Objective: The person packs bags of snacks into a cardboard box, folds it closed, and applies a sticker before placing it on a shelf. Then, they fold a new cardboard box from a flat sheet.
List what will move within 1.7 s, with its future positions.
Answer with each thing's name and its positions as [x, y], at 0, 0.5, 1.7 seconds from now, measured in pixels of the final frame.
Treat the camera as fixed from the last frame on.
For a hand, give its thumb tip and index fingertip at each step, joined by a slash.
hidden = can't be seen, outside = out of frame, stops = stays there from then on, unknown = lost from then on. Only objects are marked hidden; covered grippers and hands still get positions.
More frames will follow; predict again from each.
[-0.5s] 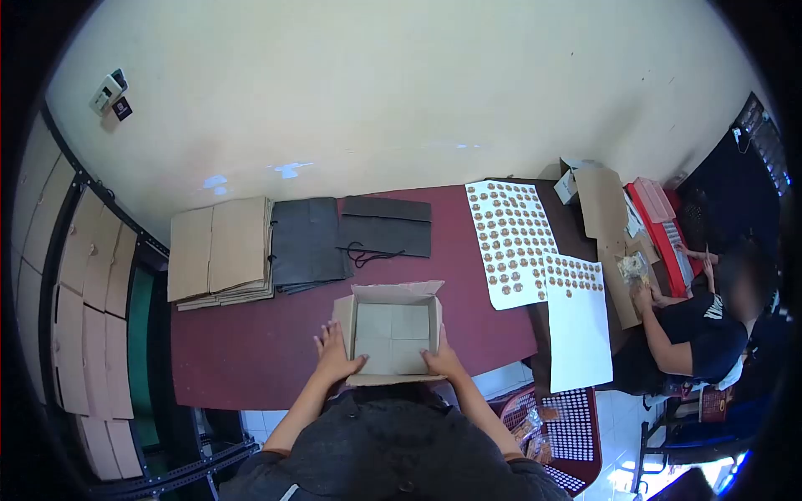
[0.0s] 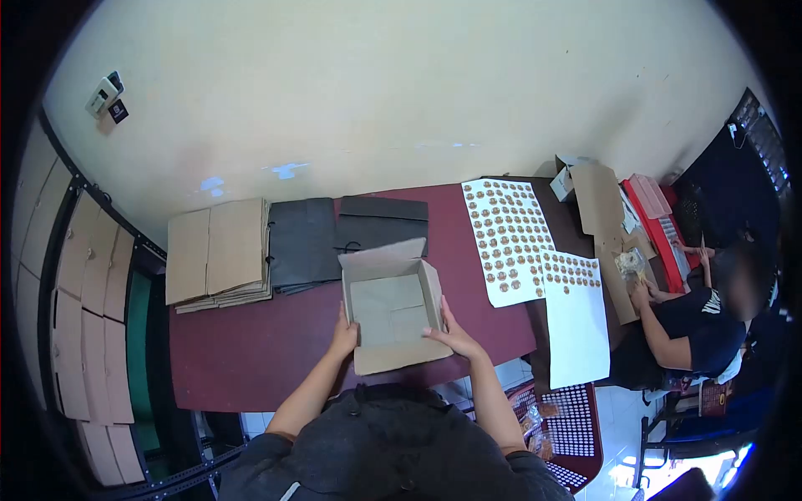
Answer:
open brown cardboard box: [391, 309] [392, 306] [407, 310]
left hand: [355, 323]/[341, 302] [381, 353]/[373, 316] [395, 338]/[369, 298]
right hand: [425, 331]/[445, 300] [424, 348]/[423, 340] [444, 291]/[448, 286]

